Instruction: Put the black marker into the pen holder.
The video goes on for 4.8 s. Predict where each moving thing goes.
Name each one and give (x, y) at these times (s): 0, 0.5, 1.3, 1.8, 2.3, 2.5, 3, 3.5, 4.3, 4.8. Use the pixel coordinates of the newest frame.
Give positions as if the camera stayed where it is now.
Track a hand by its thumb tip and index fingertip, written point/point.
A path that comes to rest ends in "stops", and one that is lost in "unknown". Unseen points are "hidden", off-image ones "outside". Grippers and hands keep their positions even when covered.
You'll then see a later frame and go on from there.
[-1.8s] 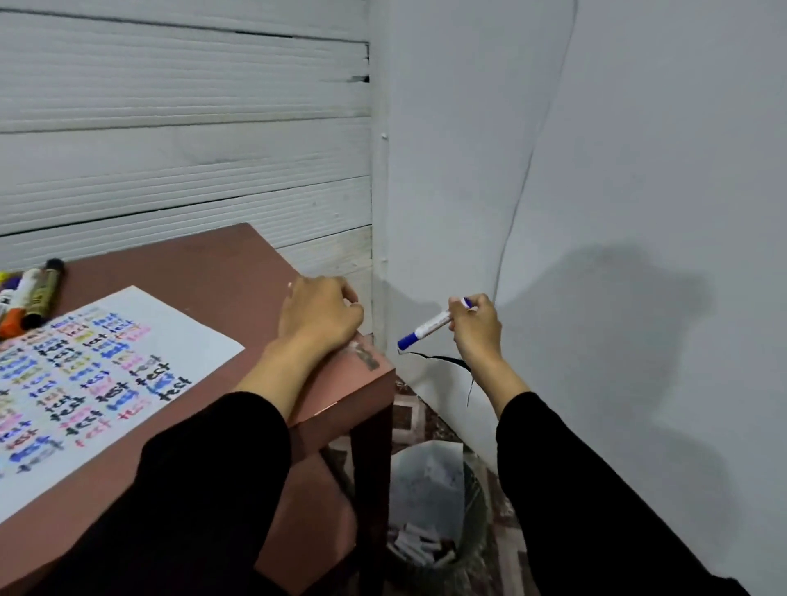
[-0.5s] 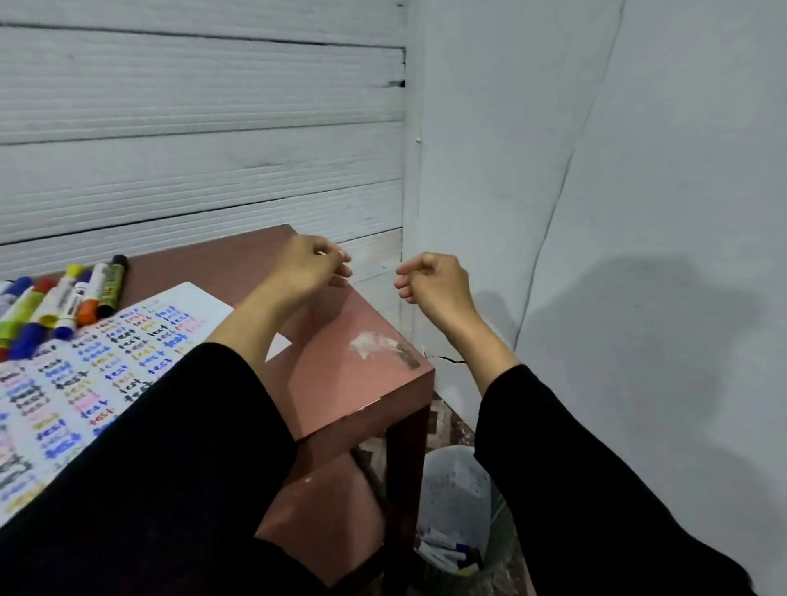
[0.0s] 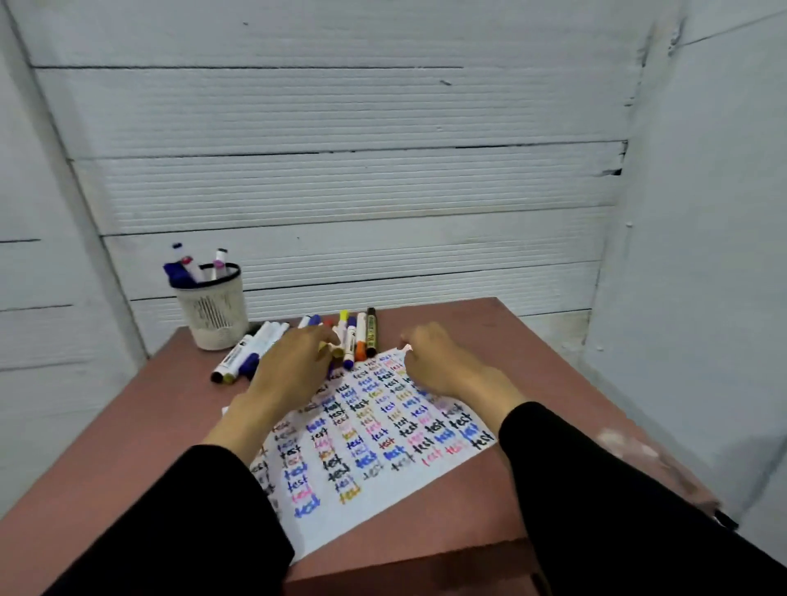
black marker with yellow-green barrel: (371, 332) (365, 324) (346, 326) (343, 331) (321, 331) (321, 334) (317, 322) (342, 328) (306, 362) (336, 358)
left hand: (327, 344)/(338, 342) (320, 358)/(318, 341) (305, 330)/(314, 316) (304, 331)/(312, 347) (268, 306)/(285, 341) (280, 312)/(299, 323) (315, 329)/(326, 307) (313, 325)/(308, 341) (269, 317)/(264, 369) (301, 321)/(290, 371)
right hand: (421, 351)/(405, 354) (369, 337)/(370, 340) (384, 319)/(379, 319) (360, 331)/(361, 323) (349, 336)/(355, 338) (353, 338)/(354, 338) (356, 311)/(356, 328) (383, 307)/(380, 326) (310, 369)/(324, 366) (364, 294)/(346, 314)

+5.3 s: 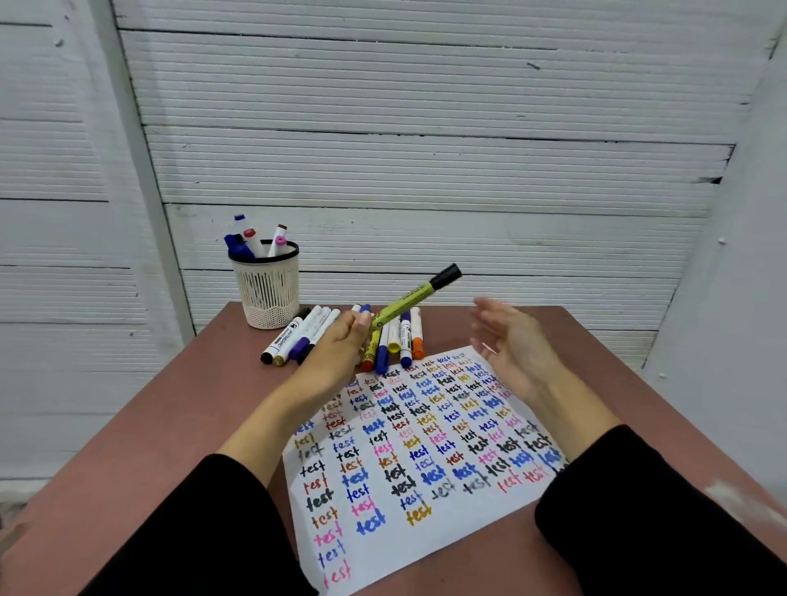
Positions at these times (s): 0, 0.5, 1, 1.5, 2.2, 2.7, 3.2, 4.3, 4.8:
black marker with yellow-green barrel: (411, 299) (435, 317) (434, 343) (461, 326) (544, 320) (554, 339) (542, 342) (547, 341) (553, 339)
left hand: (367, 308)/(367, 338) (386, 312)/(389, 344) (399, 329)/(406, 319) (376, 327)/(381, 336) (406, 357)/(399, 352) (407, 360)/(396, 356) (409, 366)/(398, 357) stops
right hand: (481, 313)/(469, 300) (461, 300)/(449, 303) (412, 346)/(414, 322) (441, 331)/(449, 318) (498, 325)/(495, 333) (495, 369)/(516, 377) (500, 377)/(524, 379) (509, 373)/(530, 372) (513, 371)/(531, 372)

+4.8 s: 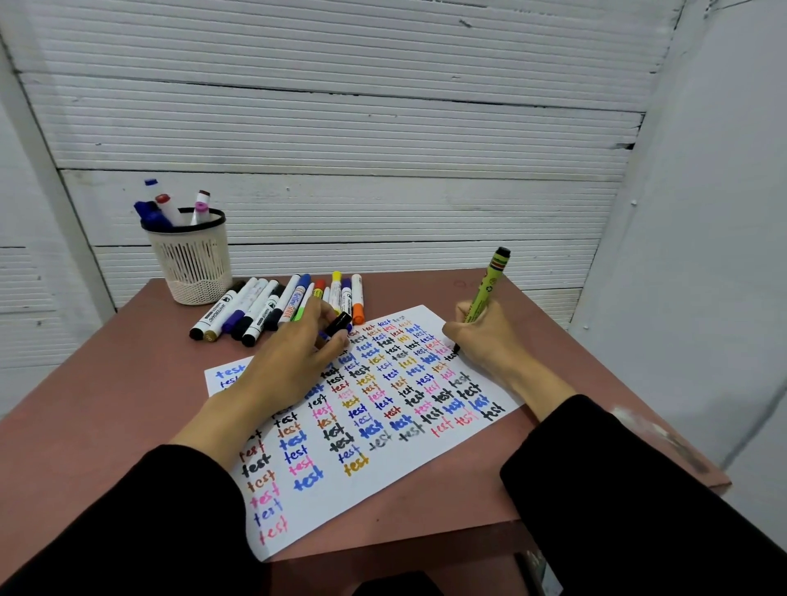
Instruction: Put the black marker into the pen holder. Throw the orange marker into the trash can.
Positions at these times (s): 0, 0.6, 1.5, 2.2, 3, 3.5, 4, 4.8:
black marker with yellow-green barrel: (483, 296) (472, 278) (378, 262) (362, 275) (292, 263) (247, 291) (264, 275) (146, 153)
left hand: (348, 331)/(337, 324) (343, 321)/(335, 310) (296, 299)/(299, 292) (283, 301)/(296, 291) (262, 264)/(276, 273) (208, 263)/(239, 286) (259, 252)/(262, 265) (147, 124)/(145, 135)
right hand: (449, 329)/(464, 328) (414, 273)/(443, 297) (351, 255)/(352, 265) (374, 267)/(379, 277) (336, 249)/(329, 267) (284, 297)/(288, 307) (303, 265)/(294, 291) (286, 302)/(288, 302)

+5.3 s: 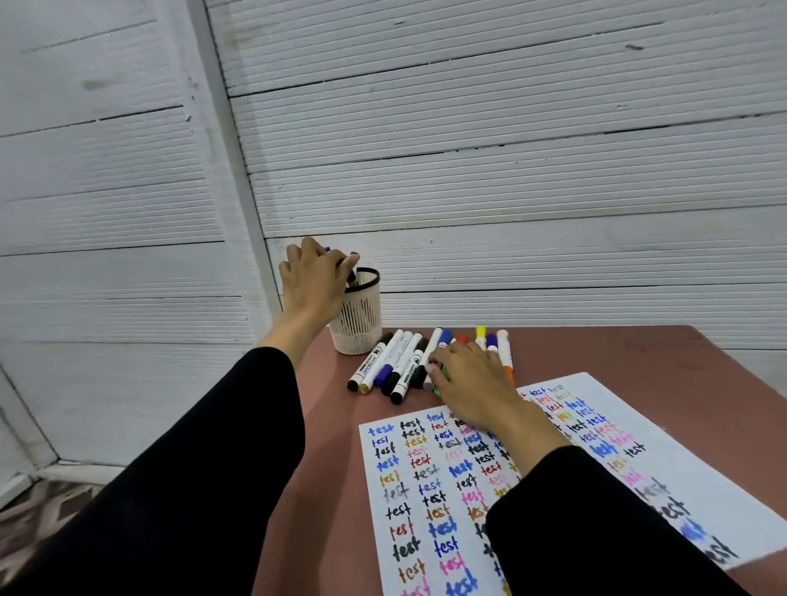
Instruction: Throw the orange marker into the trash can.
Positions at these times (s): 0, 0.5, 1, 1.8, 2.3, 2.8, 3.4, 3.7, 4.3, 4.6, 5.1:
black marker with yellow-green barrel: (350, 275) (325, 312) stops
white mesh pen holder: (357, 315) (357, 315) (357, 315) (357, 315) (358, 312) (366, 309) (344, 342) (341, 343) (324, 355) stops
white marker with orange cap: (505, 353) (505, 353) (505, 353) (505, 353) (505, 353) (505, 353) (505, 353) (505, 353) (505, 353) (513, 370) (482, 339)
left hand: (352, 255)/(342, 263) (386, 318)/(383, 316) (425, 361)/(399, 343) (433, 363)/(402, 346) (359, 317)/(346, 300) (346, 317)/(349, 294) (335, 325)/(331, 311) (333, 326)/(330, 313) (462, 364)/(454, 352) (464, 373)/(454, 355) (458, 328)/(466, 318)
right hand: (431, 360)/(430, 360) (481, 359)/(476, 366) (463, 388)/(465, 354) (474, 391)/(475, 361) (498, 366)/(492, 342) (481, 382)/(482, 353) (485, 387)/(483, 357) (487, 391)/(485, 363) (542, 357)/(528, 360) (519, 373)/(528, 385) (526, 335)/(527, 342)

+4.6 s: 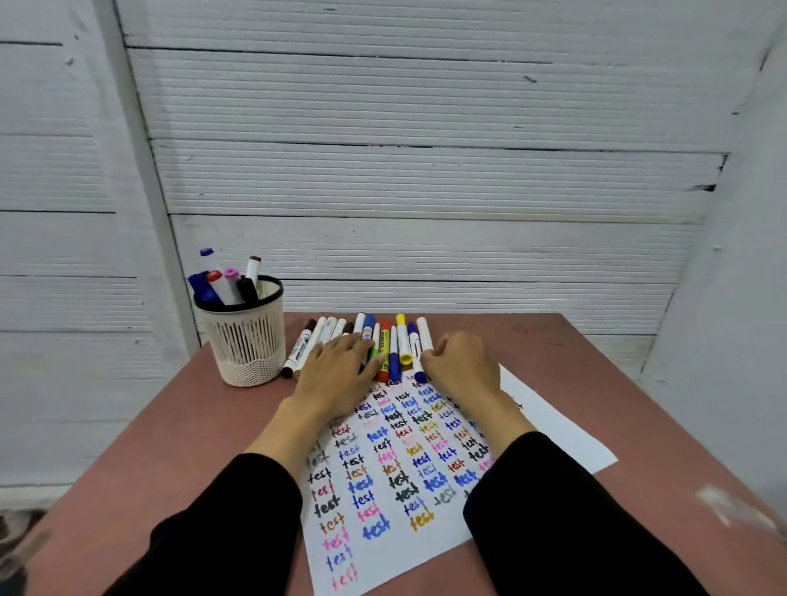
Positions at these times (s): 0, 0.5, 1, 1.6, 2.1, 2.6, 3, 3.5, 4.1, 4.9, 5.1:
white marker with orange cap: (425, 337) (398, 304) (413, 315) (401, 338) (397, 353) (496, 327) (605, 364) (582, 373) (581, 376) (592, 368) (598, 351)
left hand: (383, 352)/(373, 337) (380, 308)/(386, 301) (401, 321)/(395, 315) (373, 311)/(370, 349) (364, 307)/(355, 358) (398, 320)/(392, 318) (461, 351)/(449, 352) (465, 354)/(462, 340) (471, 355)/(464, 341) (476, 358)/(469, 344) (476, 363)/(469, 349)
right hand: (430, 351)/(438, 361) (437, 316)/(438, 322) (432, 296)/(421, 318) (417, 318)/(414, 325) (379, 340)/(411, 372) (493, 307)/(484, 298) (556, 343)/(555, 362) (523, 391)/(548, 396) (518, 391)/(545, 395) (518, 364)/(555, 385) (535, 336)/(548, 374)

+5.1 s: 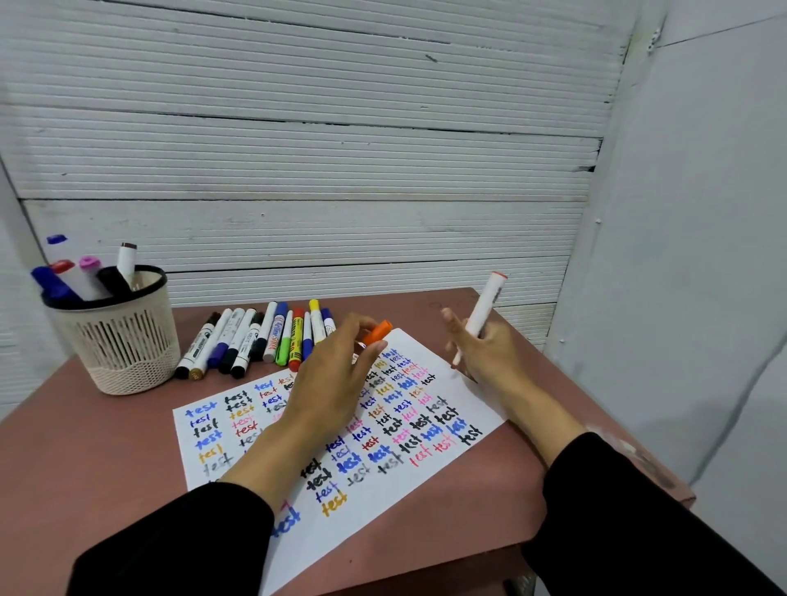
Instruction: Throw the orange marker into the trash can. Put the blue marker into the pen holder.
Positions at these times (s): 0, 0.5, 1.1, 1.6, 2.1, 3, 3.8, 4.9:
white marker with orange cap: (481, 313) (469, 331) (424, 337) (410, 347) (412, 334) (688, 551) hidden hidden
left hand: (385, 340)/(379, 327) (386, 351)/(382, 338) (378, 347)/(376, 340) (369, 335)/(365, 361) (369, 312)/(364, 339) (639, 411)/(608, 417) (629, 402)/(612, 402) (286, 344)/(289, 336)
right hand: (439, 308)/(453, 343) (439, 310)/(446, 332) (442, 321)/(434, 332) (412, 355)/(409, 344) (412, 329)/(420, 328) (699, 519)/(708, 553) (684, 559)/(678, 562) (332, 350)/(339, 351)

